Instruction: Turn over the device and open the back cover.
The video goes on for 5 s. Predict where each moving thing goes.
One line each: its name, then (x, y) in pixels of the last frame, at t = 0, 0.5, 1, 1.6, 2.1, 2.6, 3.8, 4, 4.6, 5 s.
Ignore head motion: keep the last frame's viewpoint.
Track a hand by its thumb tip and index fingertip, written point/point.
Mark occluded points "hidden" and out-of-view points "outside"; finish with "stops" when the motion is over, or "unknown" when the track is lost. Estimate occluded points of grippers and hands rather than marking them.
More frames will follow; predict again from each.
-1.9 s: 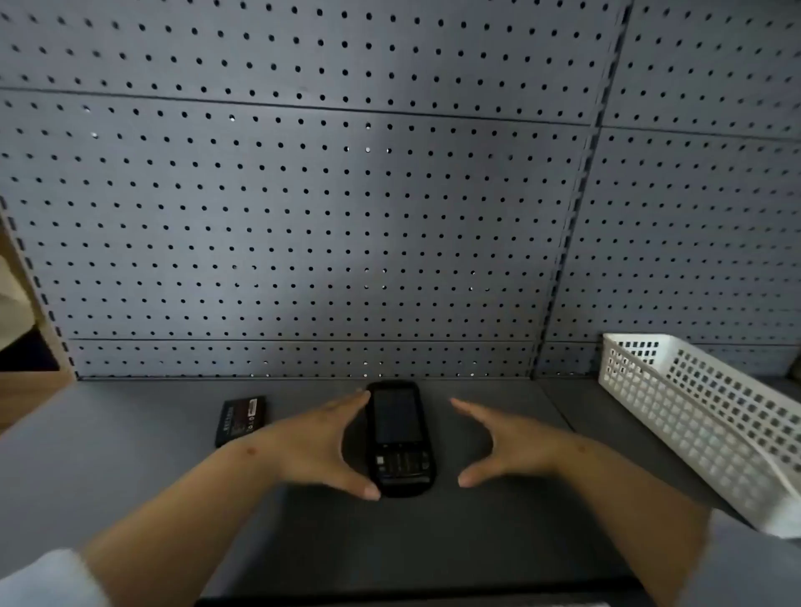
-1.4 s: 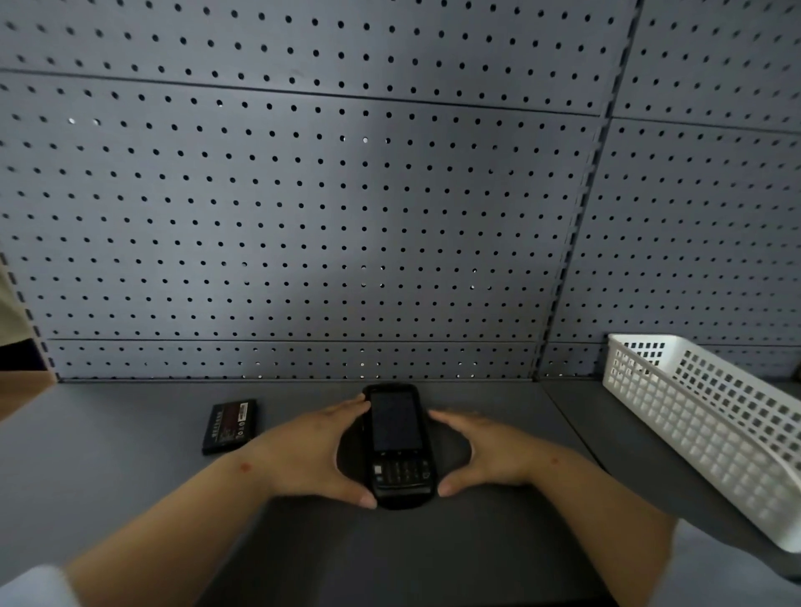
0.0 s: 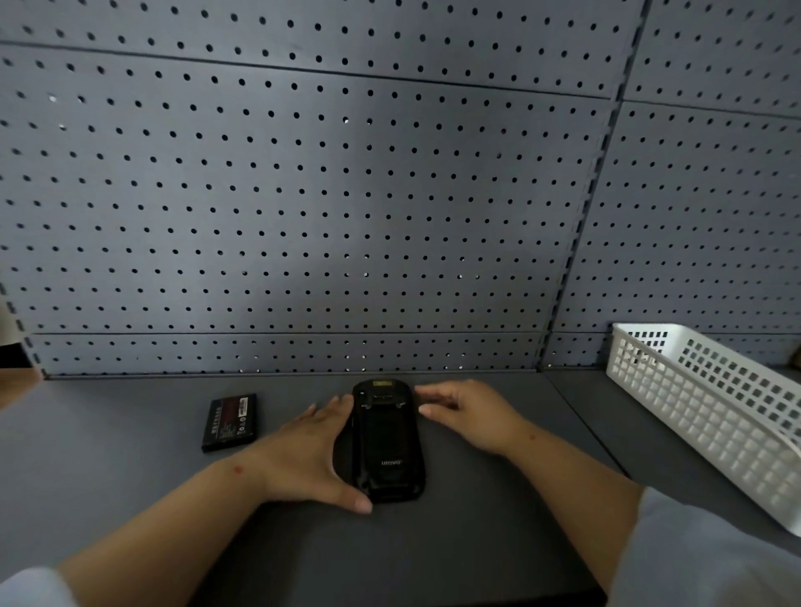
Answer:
left hand: (370, 514)/(356, 384) (369, 506)/(357, 385) (368, 505)/(357, 385) (358, 411)/(363, 369) (362, 395)/(378, 379) (365, 393)/(371, 379) (370, 391)/(368, 381) (374, 382)/(356, 385) (375, 508)/(359, 386) (378, 505)/(361, 384)
right hand: (419, 408)/(410, 383) (406, 393)/(405, 386) (401, 387)/(414, 389) (404, 487)/(409, 387) (403, 491)/(409, 387) (402, 493)/(409, 387) (402, 495)/(407, 386) (402, 493)/(407, 389) (391, 396)/(382, 400) (363, 387)/(396, 400)

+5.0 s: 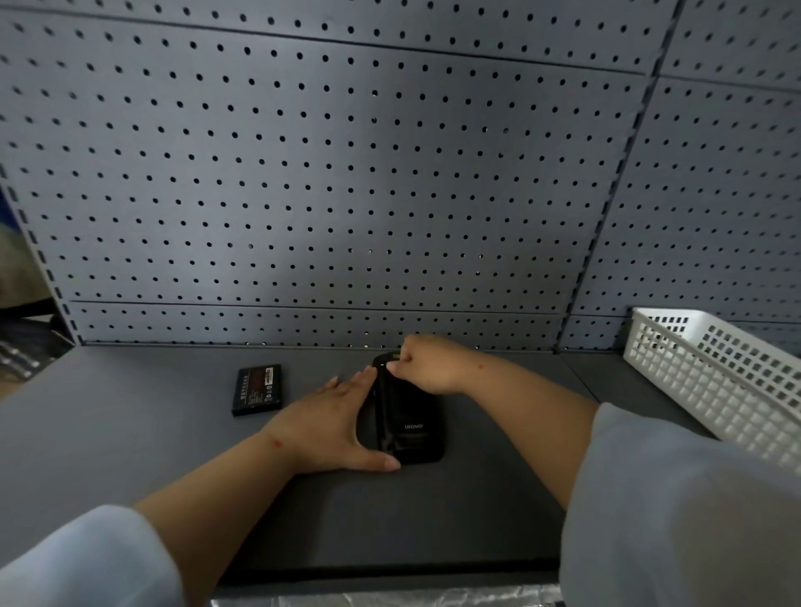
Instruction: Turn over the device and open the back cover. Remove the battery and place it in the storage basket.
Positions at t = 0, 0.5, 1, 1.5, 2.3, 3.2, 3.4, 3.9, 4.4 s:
black handheld device: (408, 409) (409, 406) (409, 406) (408, 406) (408, 407) (413, 391) stops
black back cover: (411, 405) (498, 410) (507, 424) stops
black battery with red and white label: hidden (409, 405) (409, 405) (406, 406) (407, 396) (482, 349) (545, 332) (763, 346) (763, 395)
left hand: (402, 467)/(382, 358) (403, 476)/(379, 362) (399, 466)/(377, 363) (401, 470)/(379, 362) (400, 472)/(380, 364) (431, 435)/(408, 350) (502, 409)/(457, 334) (679, 419)/(600, 341) (716, 416)/(636, 351)
right hand: (384, 361)/(417, 374) (483, 376)/(478, 373) (435, 395)/(435, 362) (407, 423)/(404, 379) (378, 392)/(411, 369) (481, 360)/(499, 334) (552, 346)/(564, 317) (788, 361)/(797, 340) (779, 403)/(798, 409)

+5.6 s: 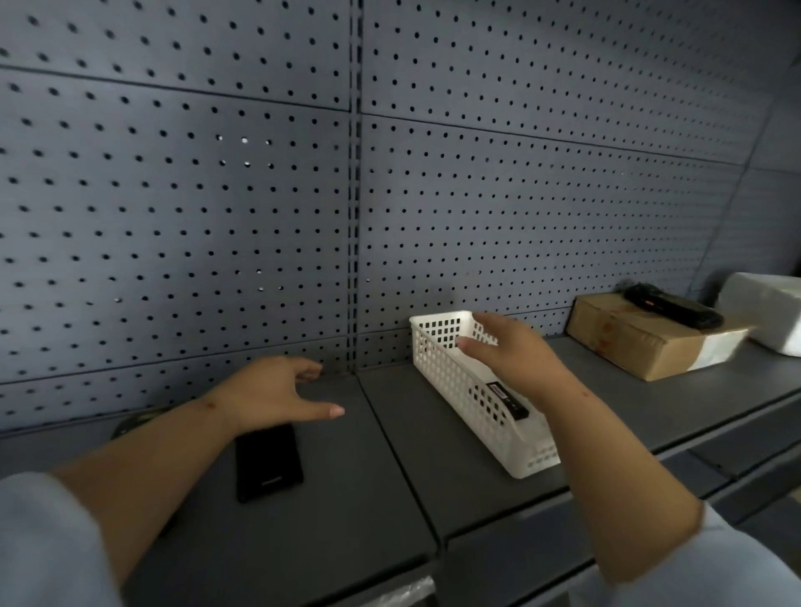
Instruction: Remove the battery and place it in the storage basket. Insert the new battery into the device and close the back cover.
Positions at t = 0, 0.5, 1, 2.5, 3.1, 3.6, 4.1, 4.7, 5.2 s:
black handheld device: (140, 428) (140, 428) (140, 428) (140, 428) (128, 486) (132, 482) stops
black battery with red and white label: outside outside outside outside (90, 486) (87, 497) (95, 492) (92, 492) (75, 496)
left hand: (349, 417)/(331, 361) (196, 464)/(182, 396) outside outside (137, 440)/(100, 489) (91, 502)/(113, 470) (100, 501)/(114, 446) (100, 510)/(117, 449) (98, 516)/(101, 481)
right hand: (455, 335)/(472, 306) (272, 425)/(299, 344) (114, 492)/(162, 388) (96, 491)/(144, 402) (116, 493)/(108, 477) (101, 484)/(140, 446) (104, 491)/(139, 441) (130, 485)/(147, 436) (129, 492)/(154, 458)

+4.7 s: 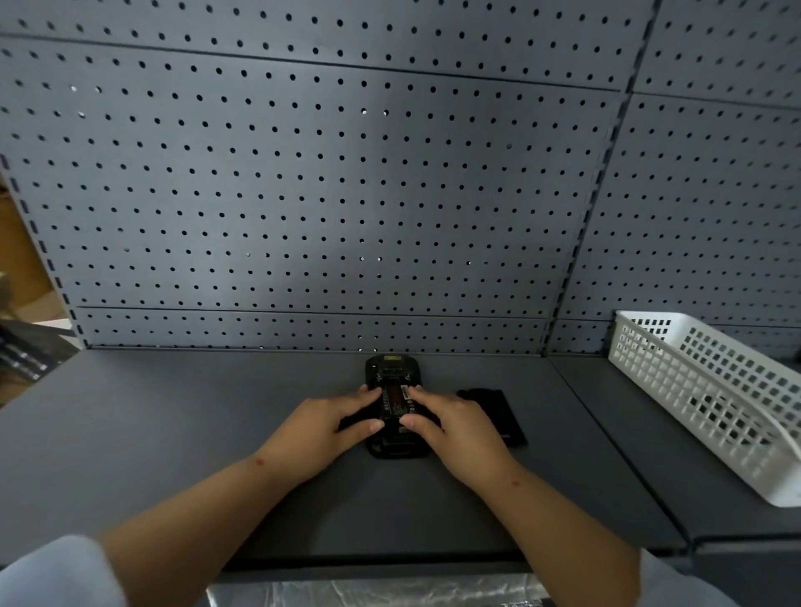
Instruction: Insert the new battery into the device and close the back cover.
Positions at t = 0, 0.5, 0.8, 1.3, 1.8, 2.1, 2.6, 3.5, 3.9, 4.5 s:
black back cover: (497, 415) (497, 415) (497, 415) (497, 415) (493, 419) (491, 414) (404, 377) (398, 407) (396, 412) (396, 415)
left hand: (378, 422)/(383, 378) (379, 426)/(388, 399) (379, 426)/(388, 410) (379, 415)/(384, 426) (397, 449)/(386, 396) (395, 452)/(380, 372) (396, 453)/(377, 359) (397, 454)/(384, 370) (395, 453)/(396, 388) (393, 455)/(394, 393)
right hand: (401, 408)/(404, 373) (399, 413)/(408, 391) (398, 415)/(405, 396) (403, 399)/(413, 421) (473, 429)/(477, 373) (483, 430)/(486, 387) (408, 354)/(410, 347) (392, 381)/(395, 368) (392, 387)/(401, 347) (396, 383)/(406, 363)

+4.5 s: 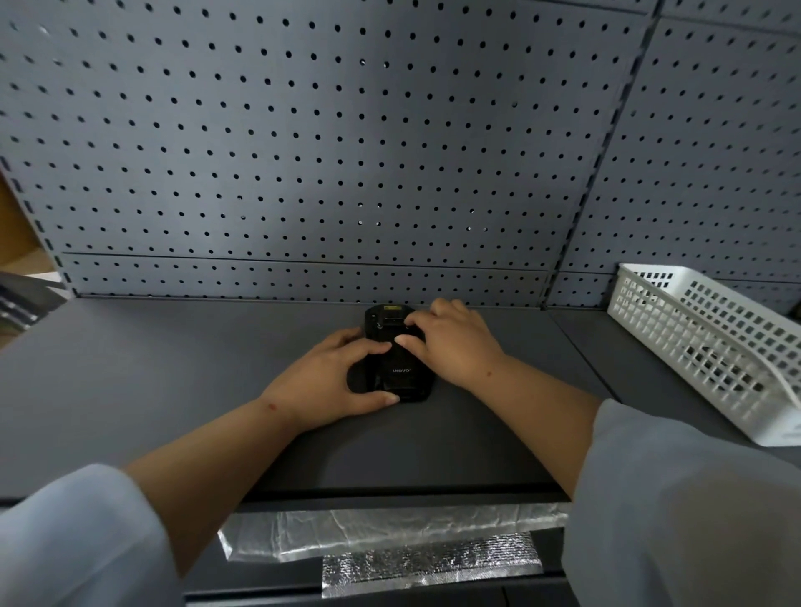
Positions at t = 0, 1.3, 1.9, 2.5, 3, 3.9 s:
left hand: (394, 399)/(394, 340) (395, 406)/(385, 318) (393, 401)/(386, 322) (391, 401)/(382, 324) (395, 402)/(378, 319) (395, 393)/(370, 327)
right hand: (397, 331)/(406, 312) (390, 352)/(415, 325) (392, 349)/(410, 318) (392, 350)/(410, 319) (393, 348)/(409, 317) (410, 337)/(427, 321)

